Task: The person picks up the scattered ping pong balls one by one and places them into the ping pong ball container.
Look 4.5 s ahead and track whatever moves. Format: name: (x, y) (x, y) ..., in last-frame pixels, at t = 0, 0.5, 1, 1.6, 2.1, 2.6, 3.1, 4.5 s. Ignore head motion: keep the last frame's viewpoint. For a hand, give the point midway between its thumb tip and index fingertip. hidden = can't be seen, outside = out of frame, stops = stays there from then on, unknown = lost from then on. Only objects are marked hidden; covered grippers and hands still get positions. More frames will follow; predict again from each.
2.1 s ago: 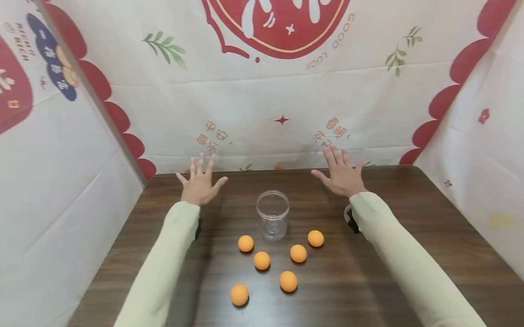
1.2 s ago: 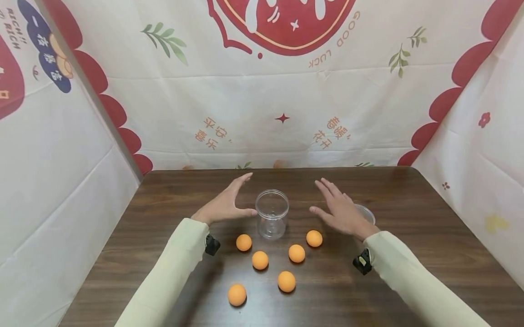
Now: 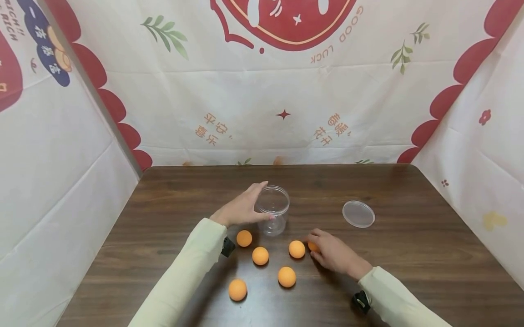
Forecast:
orange ping pong ball: (314, 245) (315, 259) (318, 258) (316, 238) (308, 211) (296, 191) (282, 187) (274, 197)
right hand: (315, 247) (315, 261) (319, 263) (319, 241) (310, 214) (297, 196) (284, 191) (276, 203)

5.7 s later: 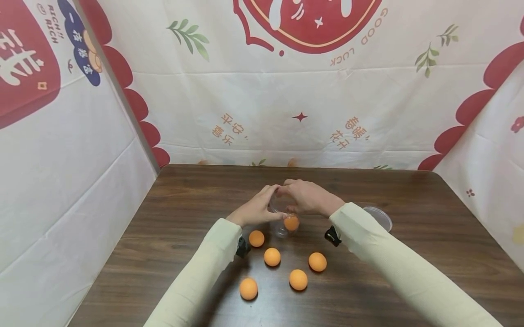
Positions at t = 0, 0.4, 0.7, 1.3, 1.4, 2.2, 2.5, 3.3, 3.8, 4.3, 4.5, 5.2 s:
orange ping pong ball: (317, 262) (317, 262) (317, 262) (317, 262) (317, 262) (317, 262) (317, 262) (317, 266) (317, 266) (316, 265) (316, 263) (313, 241)
right hand: (290, 204) (294, 203) (298, 207) (307, 225) (308, 228) (319, 251) (317, 261) (311, 273) (315, 274) (316, 271) (316, 270) (312, 247)

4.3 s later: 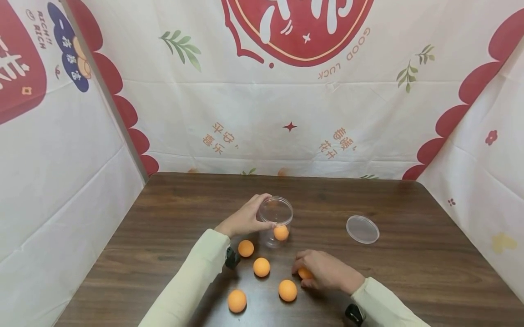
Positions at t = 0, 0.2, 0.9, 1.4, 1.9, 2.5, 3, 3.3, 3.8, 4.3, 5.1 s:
orange ping pong ball: (305, 272) (305, 271) (302, 249) (294, 230) (284, 212) (275, 210) (273, 210) (274, 210) (269, 224) stops
right hand: (305, 280) (305, 279) (301, 254) (293, 237) (283, 218) (275, 215) (276, 216) (276, 217) (275, 217) (277, 217) (280, 219)

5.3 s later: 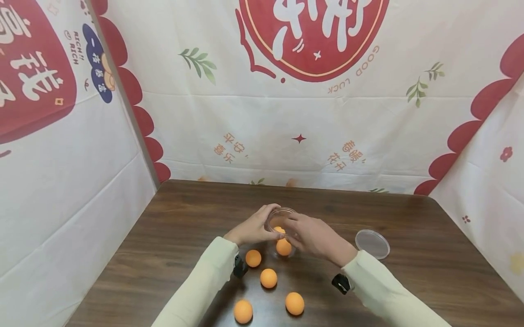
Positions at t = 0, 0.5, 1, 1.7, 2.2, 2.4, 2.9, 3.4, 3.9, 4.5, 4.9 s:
orange ping pong ball: (295, 303) (295, 303) (295, 303) (292, 304) (294, 306) (294, 304) (301, 277) (301, 248) (294, 221) (287, 218) (285, 218)
right hand: (290, 234) (292, 260) (290, 287) (292, 312) (298, 313) (300, 311) (306, 284) (303, 252) (295, 226) (290, 224) (289, 225)

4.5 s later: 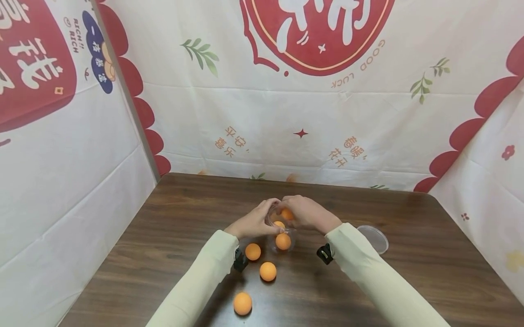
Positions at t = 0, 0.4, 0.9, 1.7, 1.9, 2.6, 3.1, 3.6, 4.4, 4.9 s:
orange ping pong ball: (288, 213) (286, 214) (290, 226) stops
left hand: (291, 214) (290, 214) (290, 214) (290, 214) (291, 214) (290, 215) (291, 215) (286, 214) (275, 239) (274, 255)

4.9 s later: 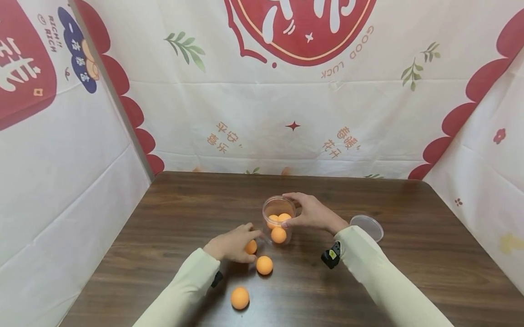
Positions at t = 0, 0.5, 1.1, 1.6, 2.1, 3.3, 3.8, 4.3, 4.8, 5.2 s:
orange ping pong ball: (250, 246) (250, 247) (248, 244) (249, 224) (253, 207) (277, 205) (276, 205) (270, 224) stops
left hand: (269, 249) (264, 253) (260, 249) (264, 228) (268, 209) (292, 207) (292, 207) (291, 209) (290, 209) (275, 205)

